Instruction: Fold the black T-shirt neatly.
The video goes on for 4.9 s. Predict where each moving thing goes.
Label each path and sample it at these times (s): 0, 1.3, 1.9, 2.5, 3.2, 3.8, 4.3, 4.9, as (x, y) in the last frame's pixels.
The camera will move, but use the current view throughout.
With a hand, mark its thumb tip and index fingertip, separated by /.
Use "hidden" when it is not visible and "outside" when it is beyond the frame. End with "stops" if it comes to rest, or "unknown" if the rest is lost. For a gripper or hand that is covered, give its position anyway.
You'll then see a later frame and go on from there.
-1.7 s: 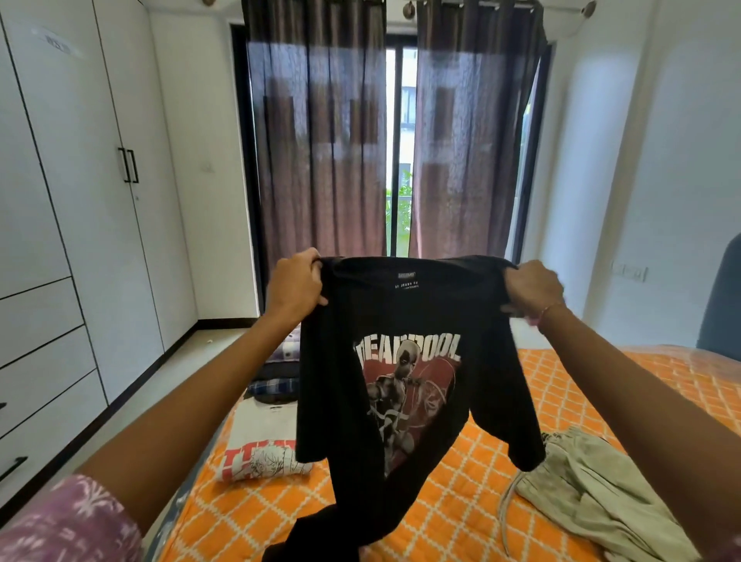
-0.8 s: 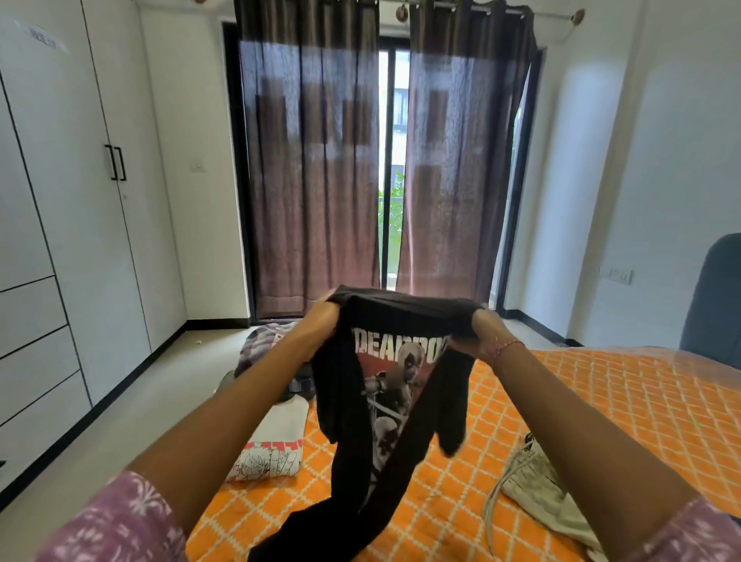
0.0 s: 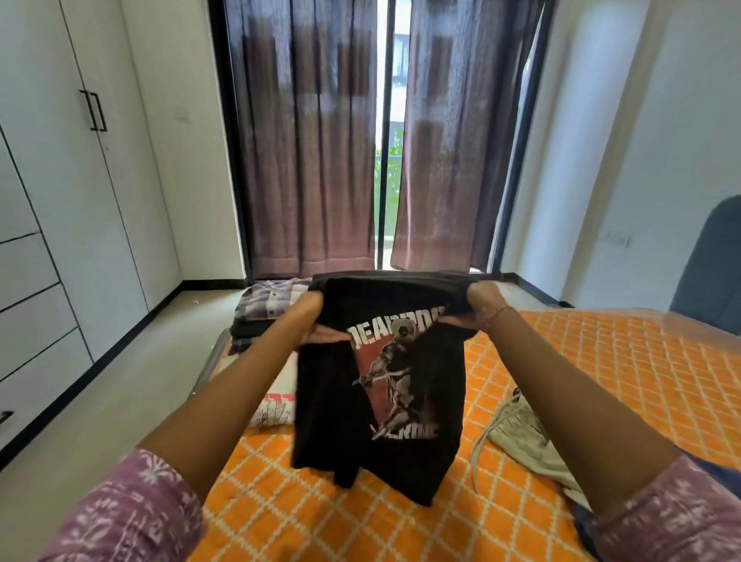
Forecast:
black Deadpool T-shirt: (388, 377) (389, 395) (392, 423) (387, 468) (384, 489) (380, 495) (390, 496) (393, 533)
left hand: (329, 295)/(336, 309) (326, 452)/(311, 433) (311, 534)/(328, 510) outside (436, 559)/(422, 533) outside/(482, 547) outside/(438, 550) outside
right hand: (448, 297)/(453, 298) (477, 462)/(464, 427) (466, 538)/(455, 516) outside (529, 527)/(536, 524) (522, 554)/outside (549, 561)/(561, 538) outside

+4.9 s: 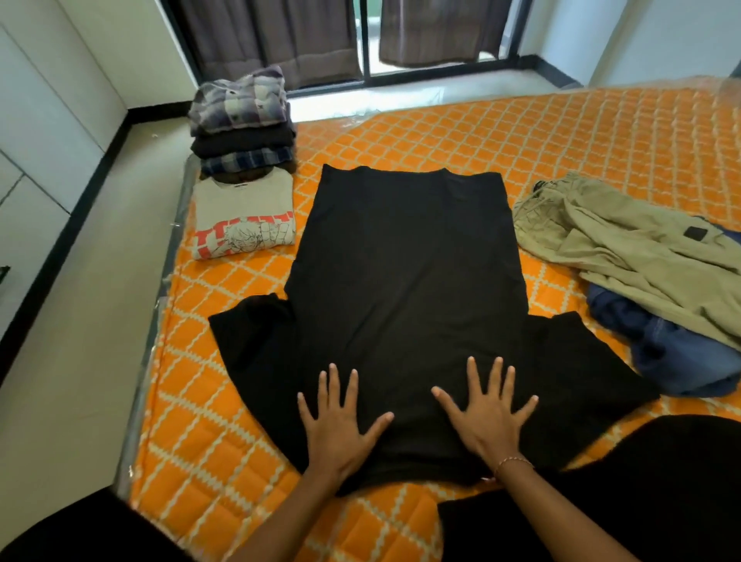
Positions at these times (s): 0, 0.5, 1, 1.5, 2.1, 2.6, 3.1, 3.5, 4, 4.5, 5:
black Deadpool T-shirt: (408, 324) (412, 313) (397, 305) (372, 310) (356, 306) (376, 309) (413, 316) (425, 318) (424, 327) (420, 326) (421, 280)
left hand: (377, 400)/(343, 362) (244, 322)/(229, 319) (196, 343)/(192, 342) (188, 353)/(189, 351) (174, 342)/(175, 334) (205, 346)/(191, 324) (340, 382)/(332, 358) (323, 465)/(335, 426) (317, 470)/(306, 475) (344, 315)/(338, 298) (328, 232)/(331, 225)
right hand: (433, 378)/(466, 349) (287, 330)/(303, 296) (224, 356)/(233, 321) (230, 309)/(222, 300) (224, 297)/(226, 296) (221, 291)/(242, 313) (393, 303)/(387, 287) (432, 334)/(432, 317) (366, 398)/(378, 351) (369, 294)/(377, 283) (328, 204)/(337, 200)

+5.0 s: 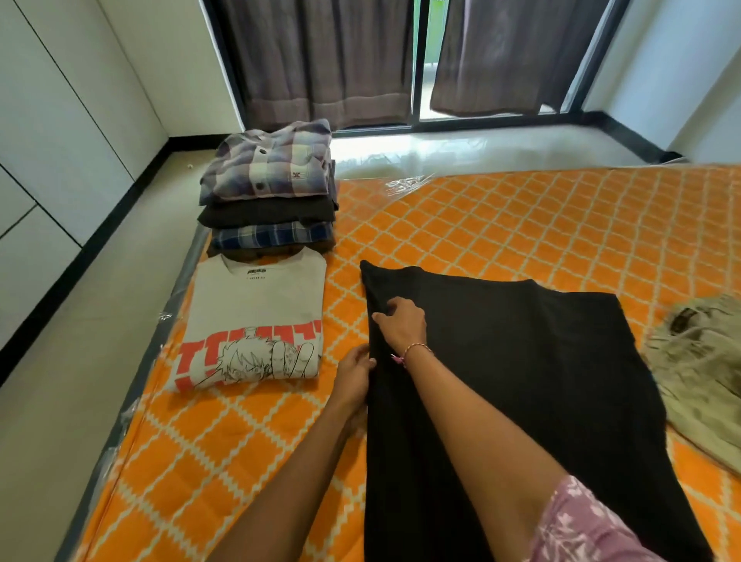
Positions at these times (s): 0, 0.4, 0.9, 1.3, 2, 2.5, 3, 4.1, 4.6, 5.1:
black Deadpool T-shirt: (515, 475) (523, 457) (516, 456) (522, 483) outside outside outside outside outside outside
left hand: (371, 358)/(376, 343) (403, 308)/(402, 317) (411, 279)/(416, 285) (394, 362)/(389, 352) outside outside outside outside outside outside
right hand: (374, 312)/(386, 302) (476, 309)/(468, 305) (475, 286)/(476, 279) (483, 464)/(478, 474) outside outside outside outside outside outside

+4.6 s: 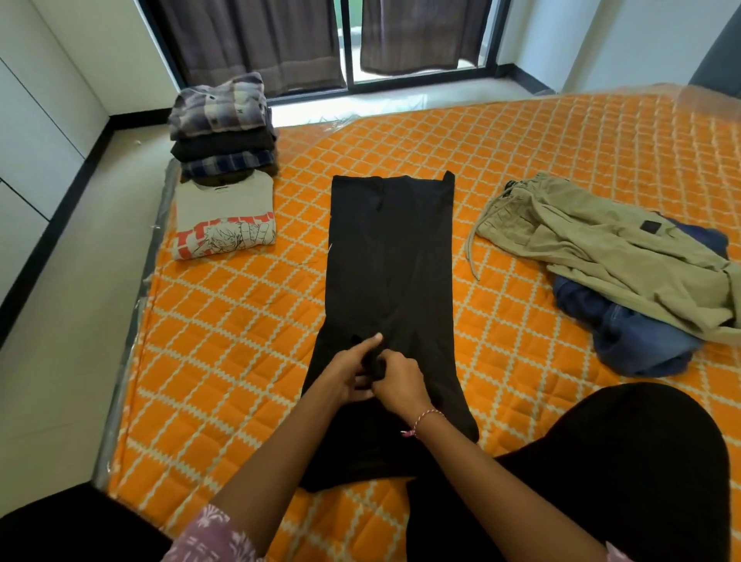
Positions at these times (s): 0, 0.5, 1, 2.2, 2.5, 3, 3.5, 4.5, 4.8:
black Deadpool T-shirt: (388, 319) (370, 322) (377, 324) (377, 301) (378, 296) (380, 281) (379, 289) (380, 278) (379, 276)
left hand: (378, 342)/(377, 352) (313, 304)/(329, 325) (373, 346)/(353, 312) (412, 248)/(402, 240) (424, 241)/(410, 238) (384, 225)/(383, 213) (344, 196)/(336, 202) (370, 197)/(364, 181) (332, 177)/(315, 176)
right hand: (372, 377)/(369, 352) (293, 347)/(294, 322) (395, 391)/(401, 374) (425, 210)/(429, 216) (440, 195)/(442, 202) (385, 167)/(382, 175) (397, 191)/(407, 198) (369, 195)/(374, 179) (394, 176)/(408, 180)

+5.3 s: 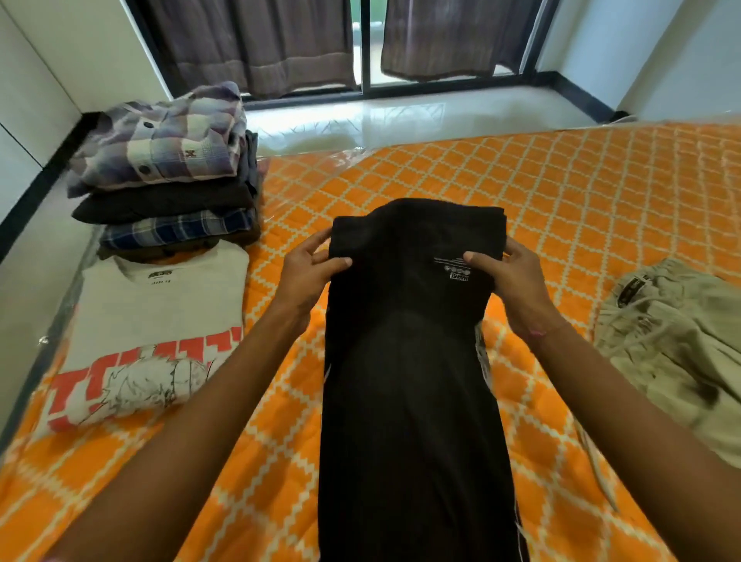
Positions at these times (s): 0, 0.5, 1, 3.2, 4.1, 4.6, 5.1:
black Deadpool T-shirt: (411, 423) (418, 557) outside outside outside outside outside
left hand: (348, 263)/(335, 223) (313, 506)/(351, 450) outside/(395, 507) outside (343, 560)/(332, 529) outside outside
right hand: (465, 256)/(471, 233) (543, 493)/(493, 440) outside/(459, 511) outside outside outside outside

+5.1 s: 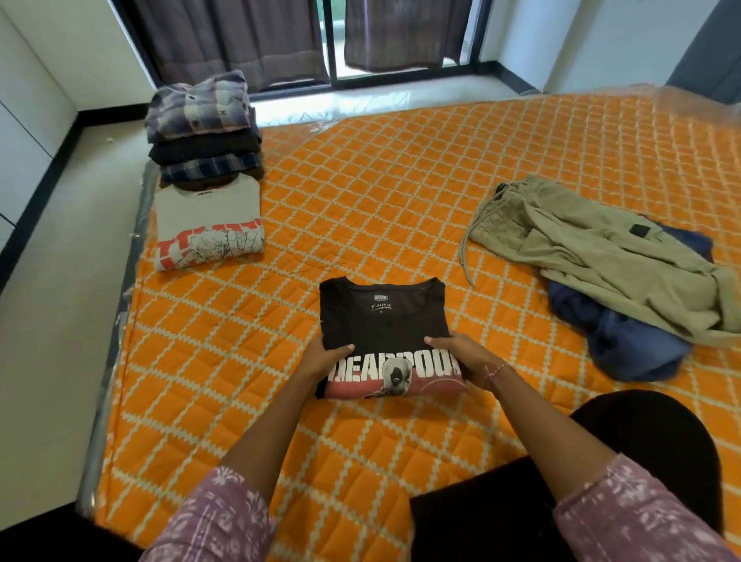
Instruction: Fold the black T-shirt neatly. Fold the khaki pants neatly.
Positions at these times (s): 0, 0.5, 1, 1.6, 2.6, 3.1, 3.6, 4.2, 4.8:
black Deadpool T-shirt: (388, 340) (323, 297) (208, 202) (195, 203) (214, 209) (214, 209) (214, 209) hidden hidden
khaki pants: (602, 257) (602, 257) (602, 257) (602, 257) (610, 260) (579, 249) (478, 288) (252, 343) (251, 293)
left hand: (351, 346)/(343, 340) (268, 298)/(267, 284) (150, 202)/(143, 201) (194, 234)/(184, 218) (456, 256)/(448, 238) (498, 220)/(517, 236) (387, 235)/(383, 240) (177, 222)/(197, 201) (133, 172)/(140, 161)
right hand: (422, 343)/(418, 342) (346, 290)/(344, 259) (234, 190)/(236, 178) (270, 223)/(272, 200) (571, 252)/(584, 239) (504, 235)/(502, 248) (490, 281)/(503, 284) (264, 258)/(251, 295) (279, 74)/(280, 58)

